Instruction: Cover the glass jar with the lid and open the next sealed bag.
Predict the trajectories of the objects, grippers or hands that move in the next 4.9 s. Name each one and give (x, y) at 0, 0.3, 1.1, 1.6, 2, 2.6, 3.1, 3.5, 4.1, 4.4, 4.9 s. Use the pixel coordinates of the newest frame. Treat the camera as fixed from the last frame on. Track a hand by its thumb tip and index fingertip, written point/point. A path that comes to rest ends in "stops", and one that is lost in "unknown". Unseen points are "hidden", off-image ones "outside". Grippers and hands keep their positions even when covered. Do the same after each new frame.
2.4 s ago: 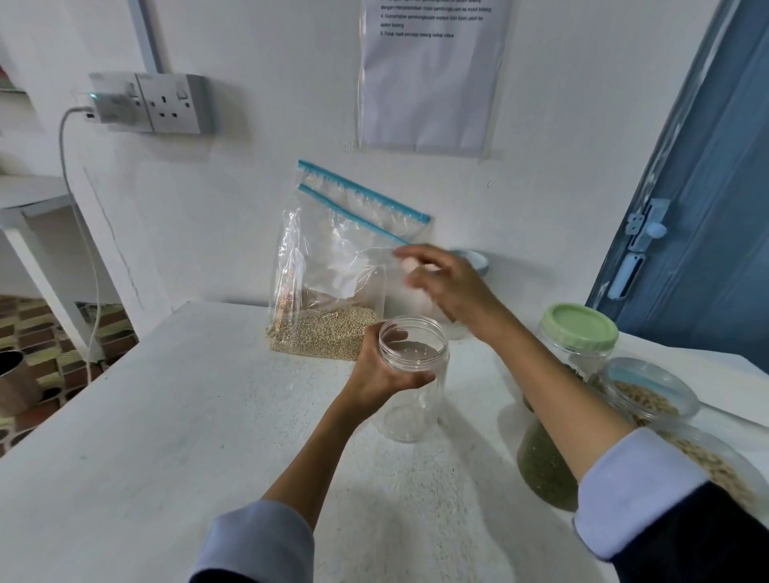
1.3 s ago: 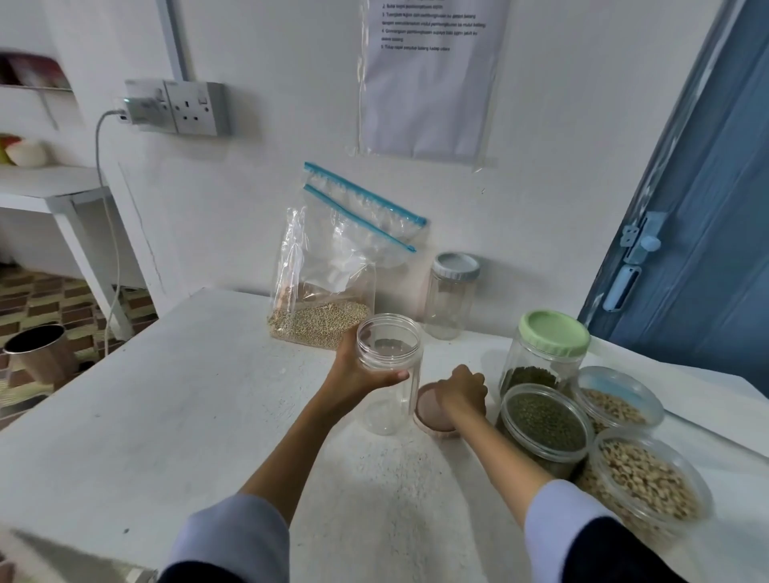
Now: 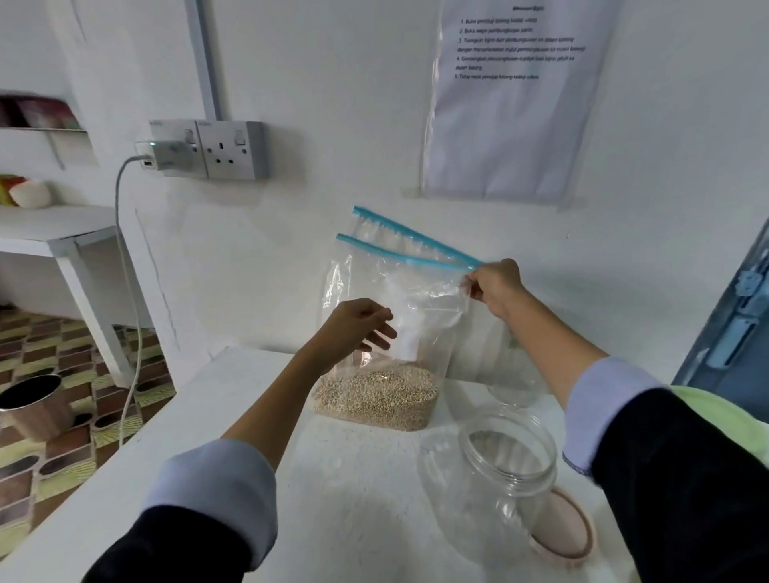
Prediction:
clear zip bag of pale grains: (387, 339) (382, 339) (369, 331) (373, 392) (373, 393) (379, 389) (375, 394) stops
left hand: (386, 312)/(391, 321) (402, 254)/(403, 239) (366, 196)/(363, 197) (424, 261)/(428, 246) (391, 256)/(395, 248) (319, 270)/(316, 265) (298, 258)/(299, 291) (352, 280)/(359, 292) (348, 298)/(333, 293) (269, 294)/(249, 290) (333, 294)/(312, 291)
right hand: (472, 282)/(471, 273) (426, 259)/(432, 245) (422, 214)/(429, 206) (411, 265)/(416, 266) (416, 266)/(422, 265) (468, 289)/(475, 288) (448, 297)/(450, 292) (379, 334)/(379, 342) (368, 278)/(391, 281) (443, 279)/(448, 275) (334, 186)/(350, 248)

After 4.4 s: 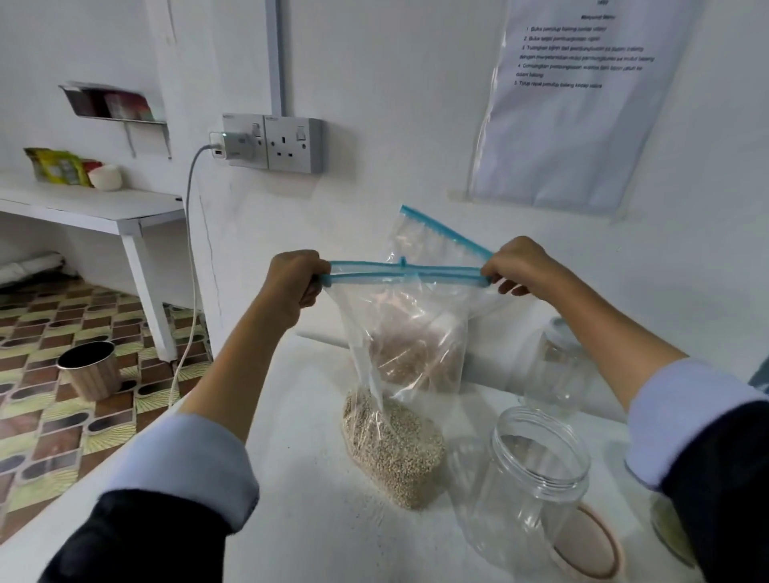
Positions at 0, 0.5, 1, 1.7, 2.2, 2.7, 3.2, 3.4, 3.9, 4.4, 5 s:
clear zip bag of pale grains: (399, 382) (404, 385) (424, 358) (430, 315) (445, 287) (452, 270) (442, 268) (434, 271) (422, 295) (432, 300) (441, 276)
left hand: (317, 279)/(302, 273) (378, 284)/(360, 277) (329, 326)/(339, 355) (292, 317)/(329, 326) (293, 297)/(338, 310) (305, 262)/(324, 264) (276, 223)/(295, 220) (263, 195)/(287, 202) (239, 165)/(265, 183) (236, 108)/(262, 144) (255, 72)/(286, 113)
right hand: (484, 281)/(489, 277) (389, 181)/(396, 242) (389, 209)/(401, 215) (407, 170)/(406, 184) (449, 142)/(443, 159) (504, 115)/(501, 126) (556, 125)/(551, 118) (585, 134)/(577, 128) (606, 186)/(598, 183) (670, 219)/(626, 226) (671, 209)/(675, 219)

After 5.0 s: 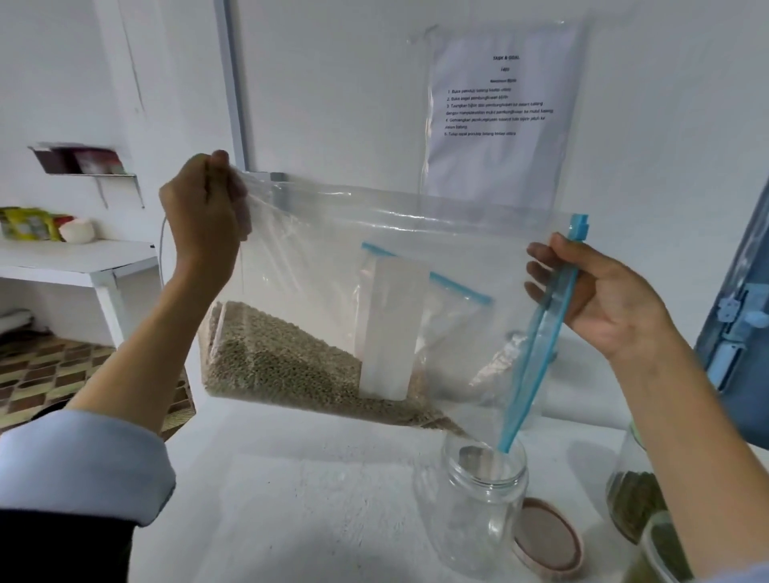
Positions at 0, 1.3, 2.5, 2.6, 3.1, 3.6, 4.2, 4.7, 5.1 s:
left hand: (211, 157)/(238, 188) (184, 100)/(217, 140) (175, 102)/(208, 147) (172, 99)/(207, 148) (166, 94)/(195, 145) (171, 92)/(206, 145) (173, 91)/(209, 143) (176, 86)/(208, 138) (173, 87)/(202, 143)
right hand: (552, 242)/(552, 250) (563, 241)/(551, 250) (549, 237)/(536, 258) (548, 238)/(535, 259) (545, 235)/(532, 256) (549, 239)/(536, 261) stops

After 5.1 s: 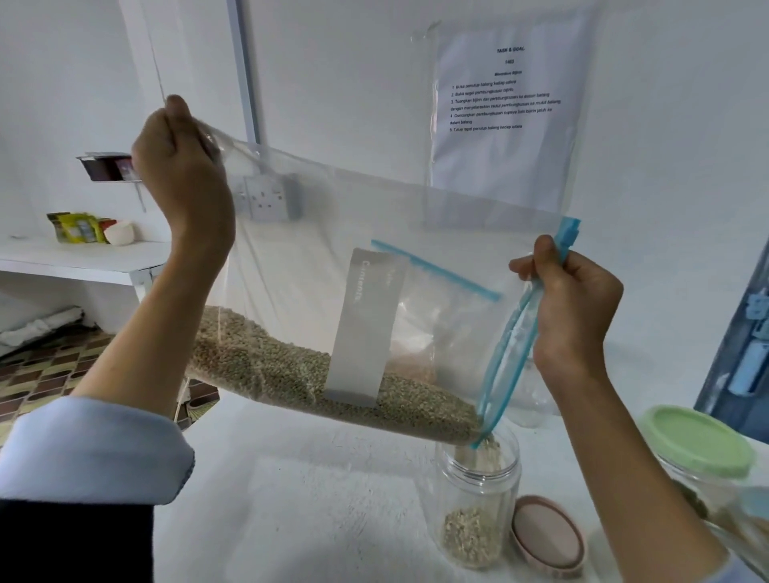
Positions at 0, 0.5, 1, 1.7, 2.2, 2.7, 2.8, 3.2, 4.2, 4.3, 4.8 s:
clear zip bag of pale grains: (361, 301) (354, 299) (348, 303) (352, 308) (353, 305) stops
left hand: (173, 98)/(200, 148) (162, 111)/(183, 164) (159, 118)/(180, 160) (169, 125)/(191, 167) (163, 126)/(195, 166) (154, 116)/(192, 163) (158, 121)/(193, 166) (149, 111)/(190, 157) (152, 104)/(182, 150) (155, 108)/(183, 150) (161, 104)/(191, 146)
right hand: (540, 232)/(522, 257) (527, 224)/(511, 251) (516, 227)/(499, 254) (513, 234)/(494, 260) (515, 227)/(496, 254) (508, 230)/(487, 259) (515, 230)/(493, 261) (525, 224)/(504, 255) (514, 231)/(494, 258) (522, 230)/(502, 258) (512, 229)/(492, 258)

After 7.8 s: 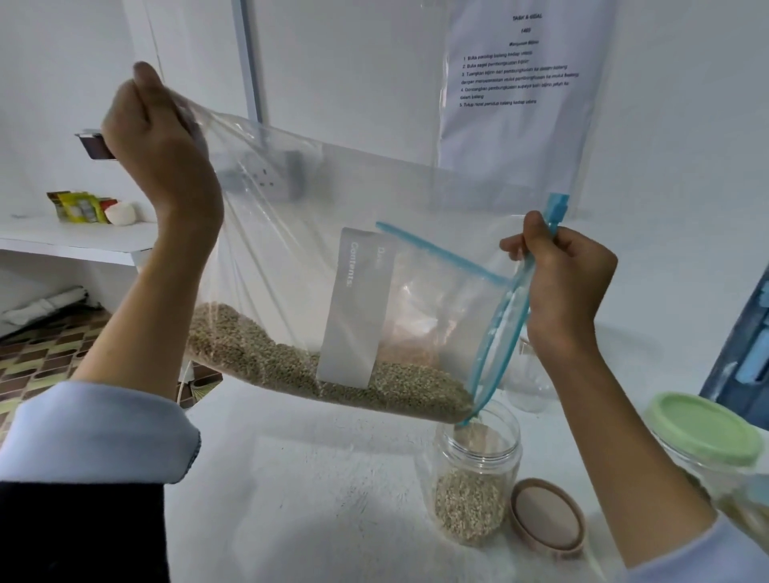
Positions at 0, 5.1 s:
clear zip bag of pale grains: (356, 282) (341, 286)
left hand: (143, 66)/(180, 114) (109, 34)/(147, 96)
right hand: (528, 211)/(512, 236) (513, 209)/(490, 236)

